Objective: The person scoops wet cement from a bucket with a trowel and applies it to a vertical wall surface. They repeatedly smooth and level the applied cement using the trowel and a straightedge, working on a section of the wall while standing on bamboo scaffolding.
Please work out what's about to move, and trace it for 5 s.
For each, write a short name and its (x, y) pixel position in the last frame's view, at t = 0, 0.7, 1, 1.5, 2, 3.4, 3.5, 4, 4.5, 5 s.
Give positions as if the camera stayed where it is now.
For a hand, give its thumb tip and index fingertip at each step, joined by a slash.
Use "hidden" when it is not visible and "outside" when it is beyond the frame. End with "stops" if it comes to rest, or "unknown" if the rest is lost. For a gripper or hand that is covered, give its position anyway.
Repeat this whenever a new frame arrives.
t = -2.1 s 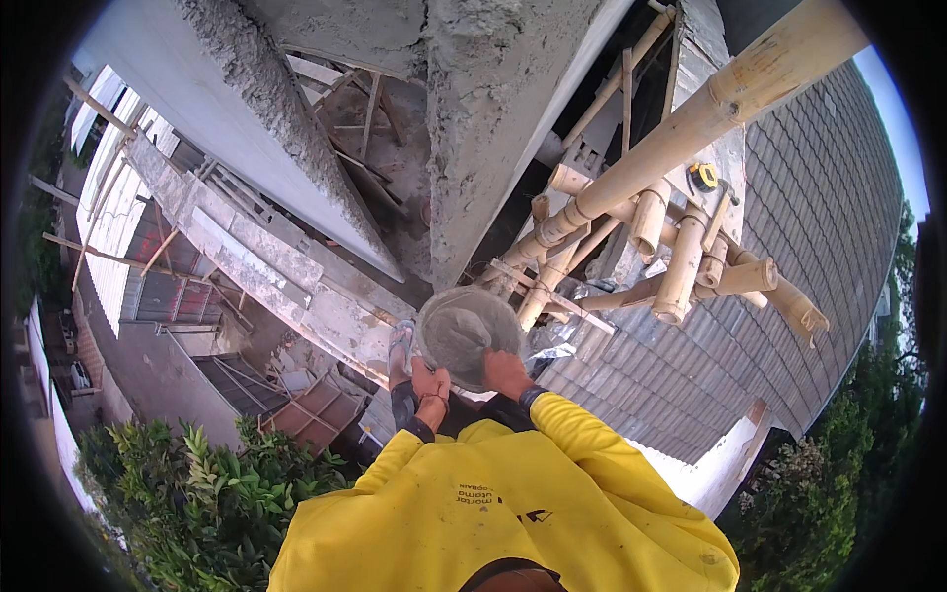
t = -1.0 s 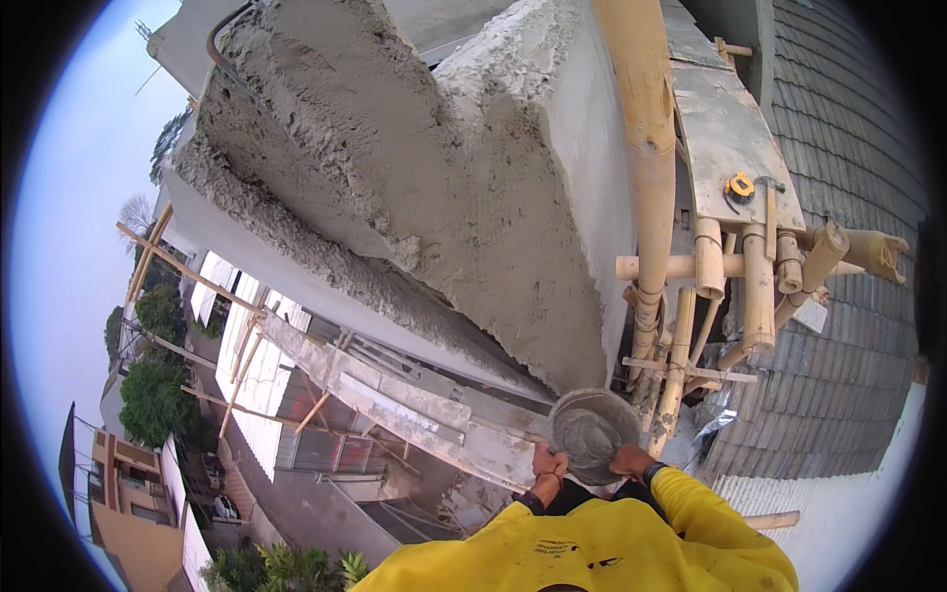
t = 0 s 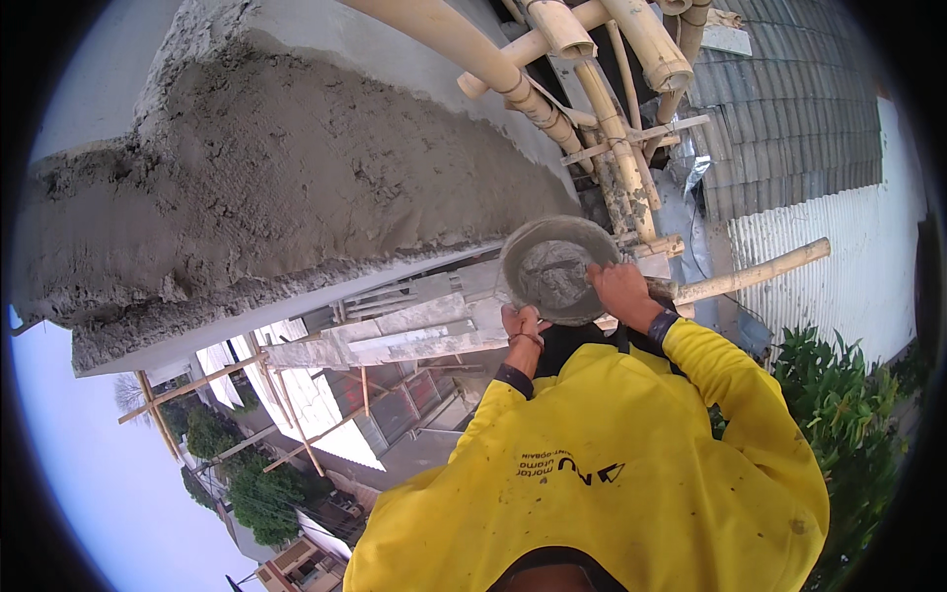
grey cement bucket: (559, 269) (556, 264) (545, 268) (503, 296) (524, 292) (522, 296) (510, 303) (545, 288) (578, 275) (562, 260)
wooden-handled trowel: (580, 266) (585, 289) (601, 288) (536, 249) (576, 293) (619, 198) (503, 221) (603, 271) (597, 295) (609, 284)
left hand: (530, 307)/(521, 302) (519, 299)/(512, 292) (512, 299)/(507, 295) (478, 324)/(473, 319) (489, 316)/(484, 311) (488, 325)/(484, 321) (486, 328)/(482, 324) (509, 313)/(502, 309) (529, 289)/(522, 287) (527, 286)/(520, 280)
right hand: (602, 286)/(599, 271) (594, 310)/(597, 312) (596, 309)/(594, 306) (534, 267)/(550, 253) (582, 319)/(588, 309) (586, 223)/(605, 213) (512, 257)/(522, 241) (606, 291)/(611, 283) (612, 315)/(615, 308) (606, 306)/(607, 305)

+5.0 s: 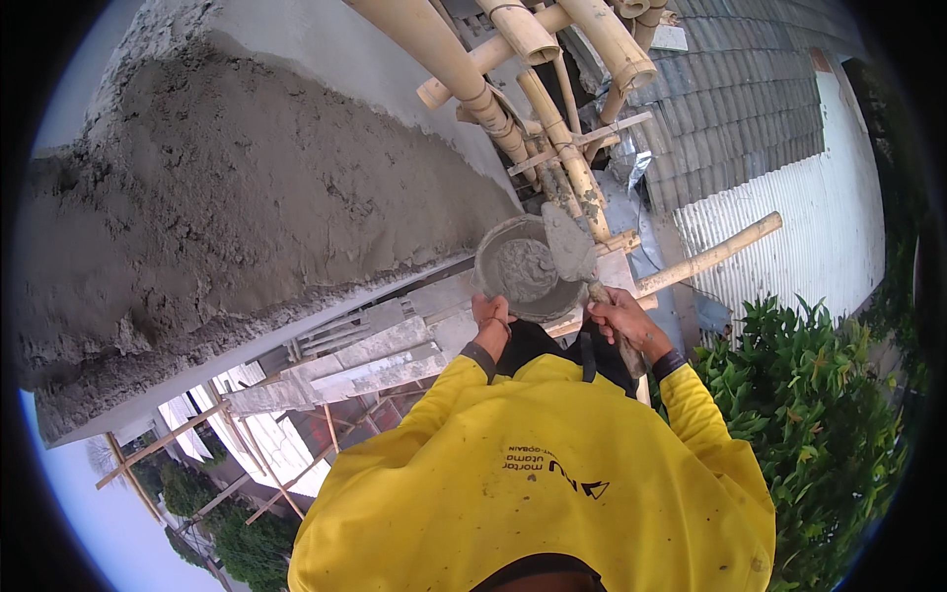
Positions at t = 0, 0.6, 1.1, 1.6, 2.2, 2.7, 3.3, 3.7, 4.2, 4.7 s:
grey cement bucket: (530, 268) (502, 304) (526, 296) (555, 281) (531, 267) (504, 301) (539, 277) (569, 264) (545, 260) (511, 300)
wooden-handled trowel: (590, 283) (450, 269) (577, 275) (578, 292) (613, 271) (526, 185) (594, 254) (582, 287) (589, 286) (687, 203)
left hand: (498, 298)/(489, 294) (474, 332)/(472, 328) (497, 329)/(487, 327) (510, 296)/(504, 291) (498, 298)/(490, 295) (476, 331)/(468, 327) (502, 306)/(491, 299) (520, 277)/(514, 269) (505, 291)/(495, 283) (482, 332)/(473, 328)
right hand: (591, 305)/(591, 304) (462, 310)/(469, 284) (592, 299)/(593, 287) (595, 305)/(598, 295) (611, 301)/(607, 296) (511, 220)/(532, 201) (604, 282)/(606, 272) (590, 302)/(599, 302) (588, 309)/(590, 310) (630, 196)/(651, 192)

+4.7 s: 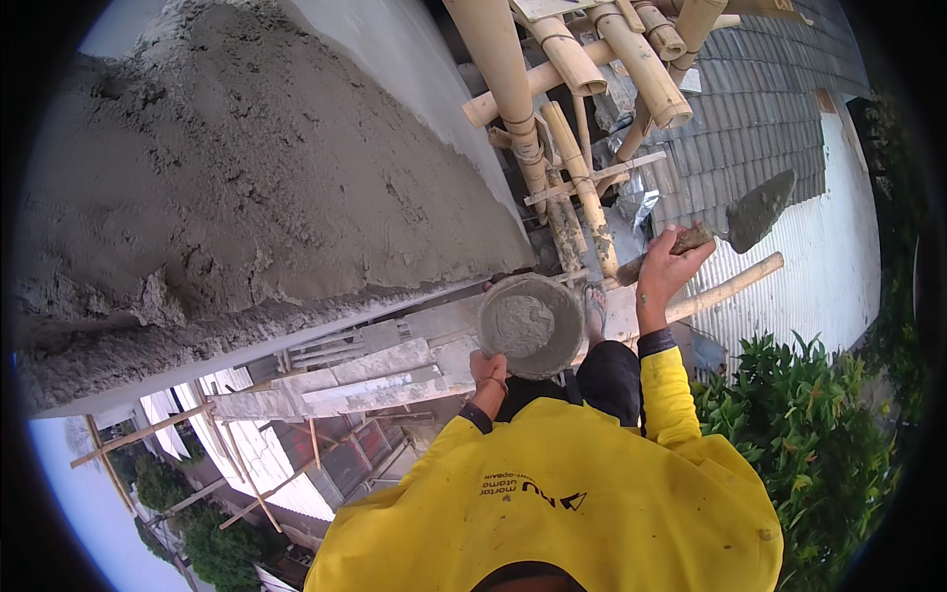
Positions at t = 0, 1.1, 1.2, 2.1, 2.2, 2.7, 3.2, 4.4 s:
grey cement bucket: (530, 326) (589, 285) (588, 286) (518, 334) (505, 345) (546, 306) (587, 286) (517, 316)
wooden-handled trowel: (716, 237) (605, 302) (599, 313) (632, 224) (510, 211) (610, 296) (592, 319) (523, 309)
left hand: (499, 356)/(489, 351) (544, 297)/(538, 290) (537, 298)/(532, 292) (484, 363)/(476, 358) (480, 370)/(471, 366) (508, 335)/(498, 330) (538, 298)/(530, 289) (490, 355)/(481, 353)
right hand: (666, 228)/(684, 225) (610, 317)/(621, 322) (608, 328)/(615, 333) (591, 230)/(614, 225) (508, 240)/(527, 221) (617, 334)/(622, 315) (598, 335)/(604, 339) (536, 357)/(537, 327)

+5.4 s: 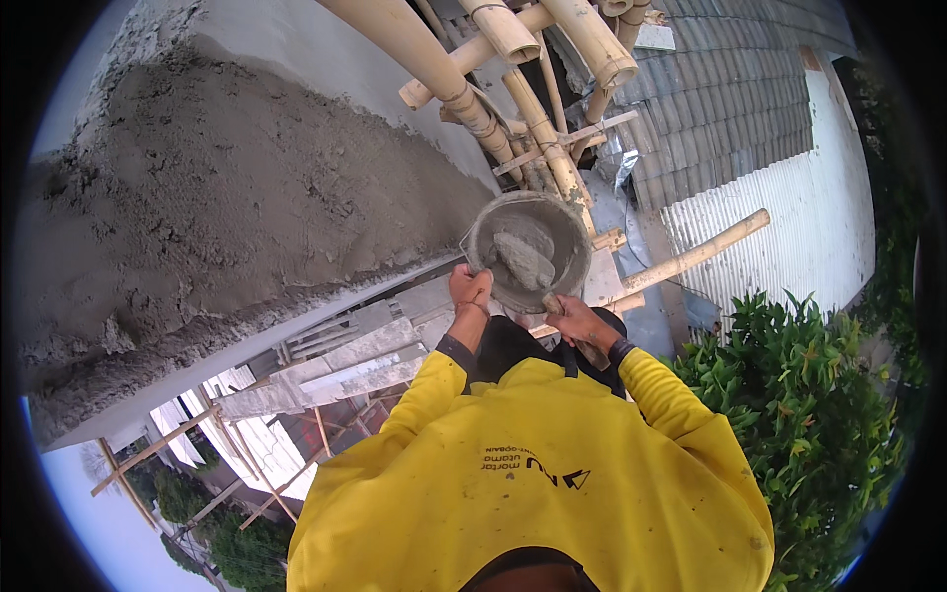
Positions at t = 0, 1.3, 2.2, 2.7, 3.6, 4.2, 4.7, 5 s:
grey cement bucket: (530, 250) (499, 292) (520, 247) (503, 275) (523, 274) (538, 265) (496, 277) (473, 310)
wooden-handled trowel: (545, 295) (569, 271) (550, 284) (698, 203) (567, 249) (552, 293) (633, 222) (521, 172)
left hand: (483, 273)/(477, 269) (468, 323)/(460, 325) (481, 280)/(477, 278) (465, 300)/(462, 298) (489, 296)/(477, 293) (488, 281)/(479, 277) (460, 303)/(455, 300) (442, 327)/(436, 324)
right hand: (544, 316)/(548, 314) (578, 304)/(579, 284) (553, 308)/(558, 310) (631, 226)/(649, 198) (580, 279)/(581, 264) (557, 309)/(565, 312) (605, 273)/(604, 248) (472, 206)/(499, 179)

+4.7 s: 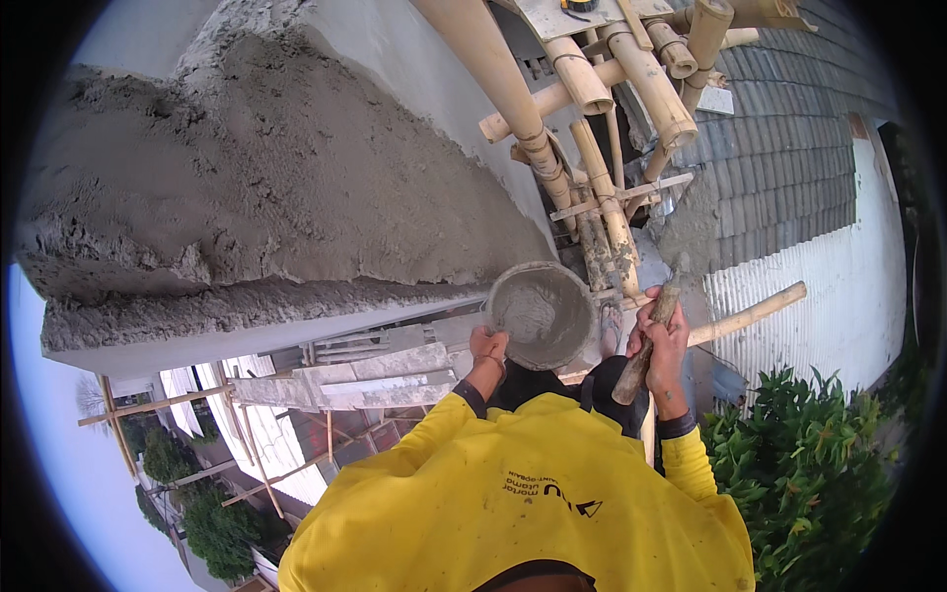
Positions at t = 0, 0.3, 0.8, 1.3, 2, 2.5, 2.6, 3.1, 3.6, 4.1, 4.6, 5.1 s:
grey cement bucket: (540, 315) (513, 343) (547, 319) (572, 273) (571, 274) (545, 309) (542, 324) (549, 333) (587, 284) (578, 272) (540, 314) (496, 360)
wooden-handled trowel: (678, 275) (585, 215) (615, 313) (599, 269) (595, 317) (688, 273) (709, 262) (493, 250) (619, 294) (597, 317) (708, 281) (473, 225)
left hand: (502, 334)/(497, 331) (480, 354)/(475, 351) (504, 333)/(498, 330) (532, 287)/(523, 278) (519, 290)/(513, 282) (506, 324)/(501, 320) (499, 337)/(494, 335) (494, 358)/(487, 354) (544, 298)/(541, 287) (524, 288)/(517, 282) (499, 329)/(492, 327) (464, 374)/(455, 372)
right hand: (646, 319)/(649, 297) (538, 239)/(565, 219) (612, 346)/(616, 329) (600, 298)/(611, 287) (595, 337)/(598, 342) (652, 304)/(662, 279) (652, 281)/(672, 257) (492, 310)/(503, 271) (614, 315)/(622, 310) (595, 338)/(602, 340) (665, 299)/(674, 285) (463, 269)/(476, 241)

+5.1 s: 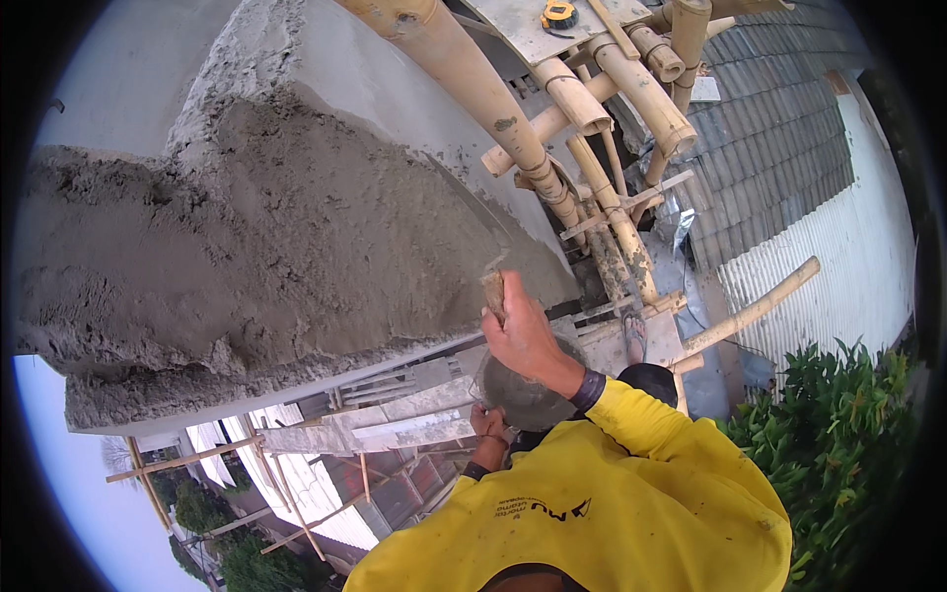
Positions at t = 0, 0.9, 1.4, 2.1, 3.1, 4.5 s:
grey cement bucket: (528, 389) (478, 452) (461, 421) (464, 420) (465, 431) (552, 373)
wooden-handled trowel: (493, 266) (447, 203) (729, 255) (560, 300) (495, 288) (564, 350)
left hand: (499, 408)/(489, 407) (494, 491)/(477, 487) (463, 454)/(450, 452) (468, 460)/(458, 461) (475, 466)/(460, 462) (527, 413)/(519, 410)
right hand: (489, 312)/(498, 283) (453, 228)/(451, 228) (690, 275)/(702, 253) (567, 332)/(566, 306) (515, 320)/(497, 315) (591, 356)/(580, 340)

